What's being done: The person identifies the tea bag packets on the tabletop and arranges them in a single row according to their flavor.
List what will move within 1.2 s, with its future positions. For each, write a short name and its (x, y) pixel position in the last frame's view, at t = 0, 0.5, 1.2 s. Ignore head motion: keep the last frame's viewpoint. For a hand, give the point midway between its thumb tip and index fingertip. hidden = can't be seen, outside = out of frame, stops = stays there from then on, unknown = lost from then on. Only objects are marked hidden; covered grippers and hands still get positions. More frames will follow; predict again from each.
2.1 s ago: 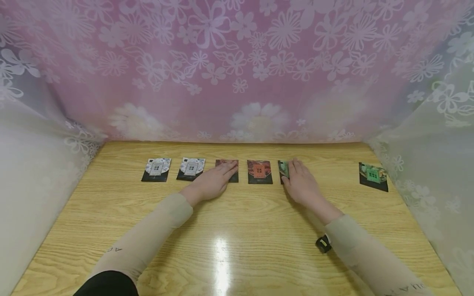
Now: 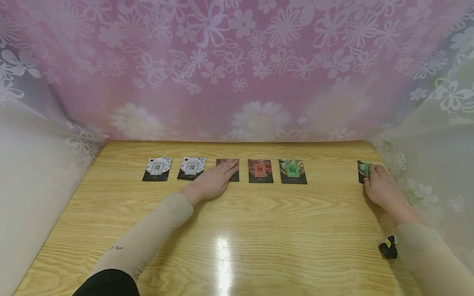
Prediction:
green and black tea bag packet: (372, 174) (353, 172) (330, 173)
right hand: (373, 170) (355, 170) (331, 170)

